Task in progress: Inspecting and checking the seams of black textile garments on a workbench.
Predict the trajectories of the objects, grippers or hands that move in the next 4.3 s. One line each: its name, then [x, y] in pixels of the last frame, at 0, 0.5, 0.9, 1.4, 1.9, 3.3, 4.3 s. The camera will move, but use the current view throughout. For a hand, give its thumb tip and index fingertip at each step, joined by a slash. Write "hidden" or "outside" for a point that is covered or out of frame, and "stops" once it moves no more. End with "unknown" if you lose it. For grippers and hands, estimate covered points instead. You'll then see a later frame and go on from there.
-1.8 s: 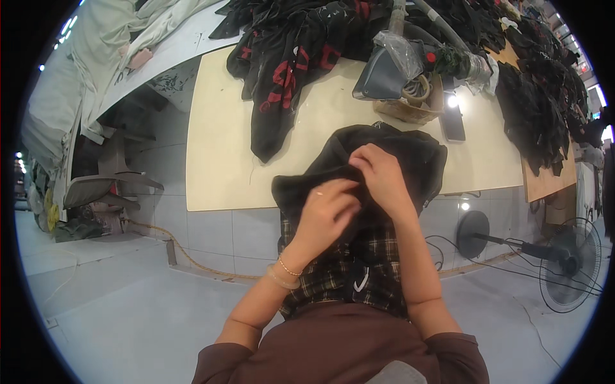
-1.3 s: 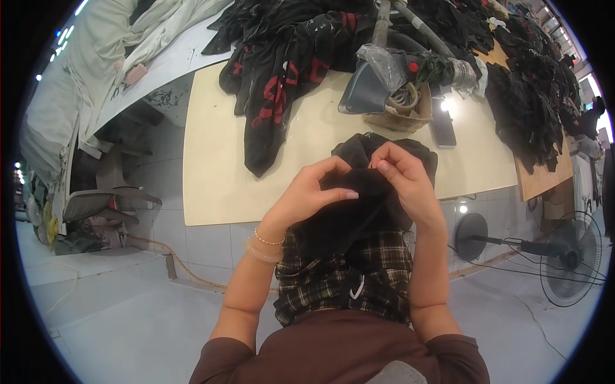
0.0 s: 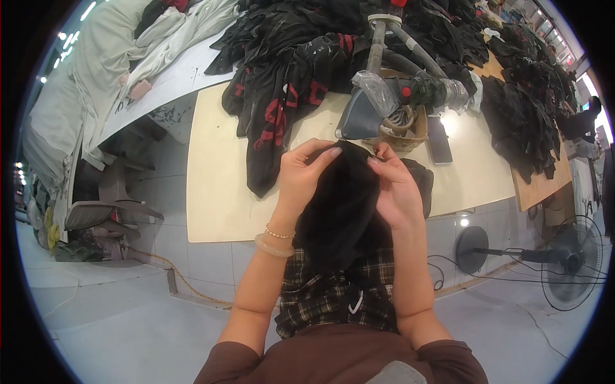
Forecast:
black garment with white grid pattern: [348, 202] [349, 202] [348, 203] [351, 208] [349, 212] [353, 217] [348, 209]
left hand: [338, 153]/[337, 146] [340, 150]/[340, 145] [340, 148]/[339, 145] [342, 157]/[338, 155] [346, 182]/[341, 165] [344, 200]/[351, 184] [335, 151]/[332, 146]
right hand: [371, 159]/[379, 154] [376, 160]/[383, 154] [375, 165]/[384, 158] [374, 167]/[382, 159] [357, 178]/[362, 162] [359, 189]/[373, 186] [349, 149]/[357, 155]

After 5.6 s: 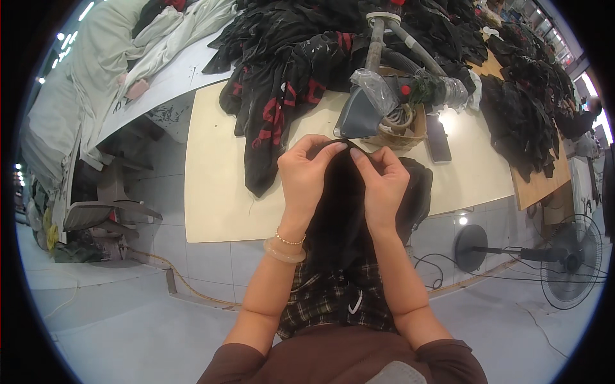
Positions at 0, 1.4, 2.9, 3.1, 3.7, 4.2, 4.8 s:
black garment with white grid pattern: [346, 206] [346, 214] [362, 209] [366, 220] [348, 213] [345, 210] [347, 206]
left hand: [338, 145]/[333, 143] [333, 177]/[322, 166] [320, 149]/[318, 143] [322, 150]/[320, 146] [323, 162]/[322, 156] [331, 149]/[325, 148] [309, 162]/[310, 150]
right hand: [356, 151]/[364, 166] [356, 180]/[367, 171] [342, 154]/[363, 162] [345, 154]/[365, 160] [354, 162]/[373, 170] [351, 153]/[372, 165] [382, 159]/[401, 173]

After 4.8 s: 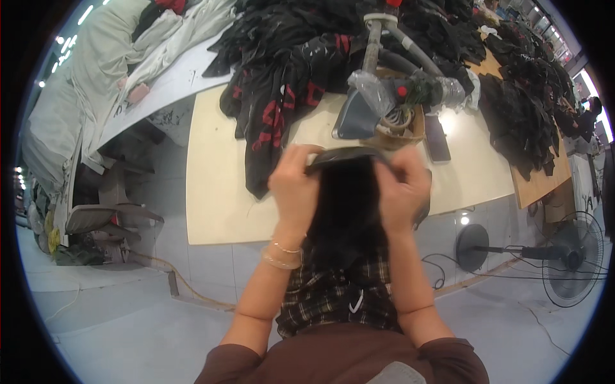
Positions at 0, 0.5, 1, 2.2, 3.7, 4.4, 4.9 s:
black garment with white grid pattern: [348, 206] [344, 197] [349, 184] [358, 191] hidden hidden hidden
black shirt with red and white lettering: [269, 120] [269, 120] [269, 120] [269, 120] [302, 158] [319, 197] [335, 252]
left hand: [310, 162]/[310, 151] [213, 196]/[212, 192] [306, 178]/[313, 177] [308, 192]/[312, 185] [328, 257]/[337, 239] [305, 232]/[297, 234] [261, 346]/[264, 329]
right hand: [383, 159]/[401, 173] [494, 204]/[494, 220] [322, 198]/[328, 177] [412, 170]/[408, 167] [404, 209]/[394, 204] [389, 262]/[390, 249] [458, 238]/[462, 224]

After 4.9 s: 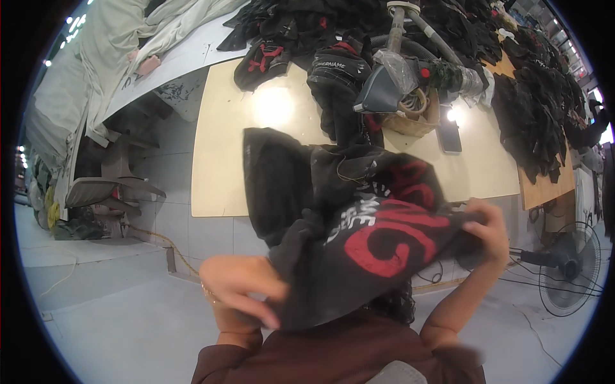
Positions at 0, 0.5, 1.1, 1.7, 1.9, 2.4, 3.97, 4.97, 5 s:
black shirt with red and white lettering: [351, 226] [331, 200] [339, 201] [326, 192] [328, 198] [356, 203] [342, 214] [343, 206] [343, 206]
left hand: [266, 323]/[269, 305] [288, 180]/[280, 157] [311, 169]/[301, 168] [371, 219]/[370, 209] [398, 252]/[406, 241] [277, 171]/[278, 158] [236, 199]/[234, 185] [329, 172]/[329, 177] [335, 172]/[333, 177]
right hand: [467, 227]/[472, 214] [367, 199]/[356, 177] [449, 194]/[449, 197] [392, 171]/[387, 152] [411, 192]/[415, 176] [459, 182]/[452, 170] [446, 194]/[449, 169] [421, 170]/[421, 186] [419, 169]/[417, 184]

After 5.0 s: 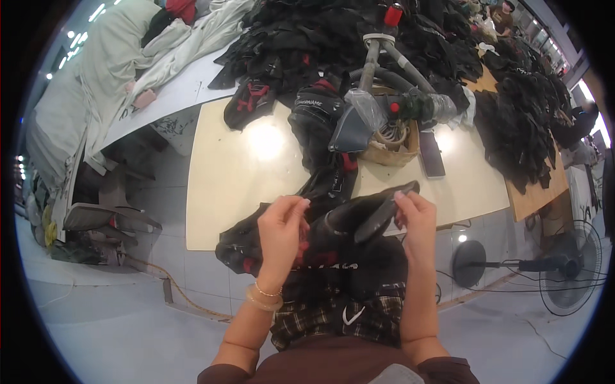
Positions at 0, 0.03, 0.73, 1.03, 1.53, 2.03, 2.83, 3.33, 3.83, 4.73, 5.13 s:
left hand: [306, 204]/[308, 208] [312, 204]/[311, 209] [329, 215]/[323, 209] [329, 225]/[327, 205] [308, 192]/[319, 188] [325, 180]/[322, 179] [320, 169]/[311, 161] [325, 163]/[322, 158] [326, 158]/[324, 158] [332, 156]/[327, 156] [325, 168]/[320, 161]
right hand: [396, 194]/[396, 210] [393, 193]/[393, 208] [353, 193]/[360, 186] [350, 198]/[350, 194] [357, 193]/[357, 188] [346, 198]/[353, 176] [354, 169]/[363, 166] [343, 162]/[345, 155] [341, 155]/[338, 153] [346, 157]/[342, 157] [349, 166]/[356, 160]

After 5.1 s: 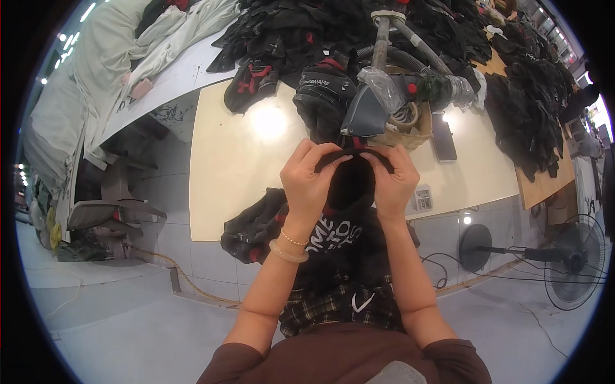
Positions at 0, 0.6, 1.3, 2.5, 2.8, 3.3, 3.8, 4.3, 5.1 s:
left hand: [339, 157]/[334, 150] [339, 145]/[330, 142] [350, 144]/[336, 144] [343, 188]/[334, 181] [330, 183]/[321, 184] [339, 177]/[335, 172] [333, 153]/[327, 153] [337, 144]/[331, 146] [339, 143]/[332, 144]
right hand: [364, 155]/[372, 149] [355, 146]/[368, 159] [367, 150]/[380, 167] [377, 195]/[377, 177] [382, 188]/[374, 180] [383, 179]/[371, 162] [369, 163]/[378, 160] [366, 157]/[378, 159] [363, 160]/[375, 168]

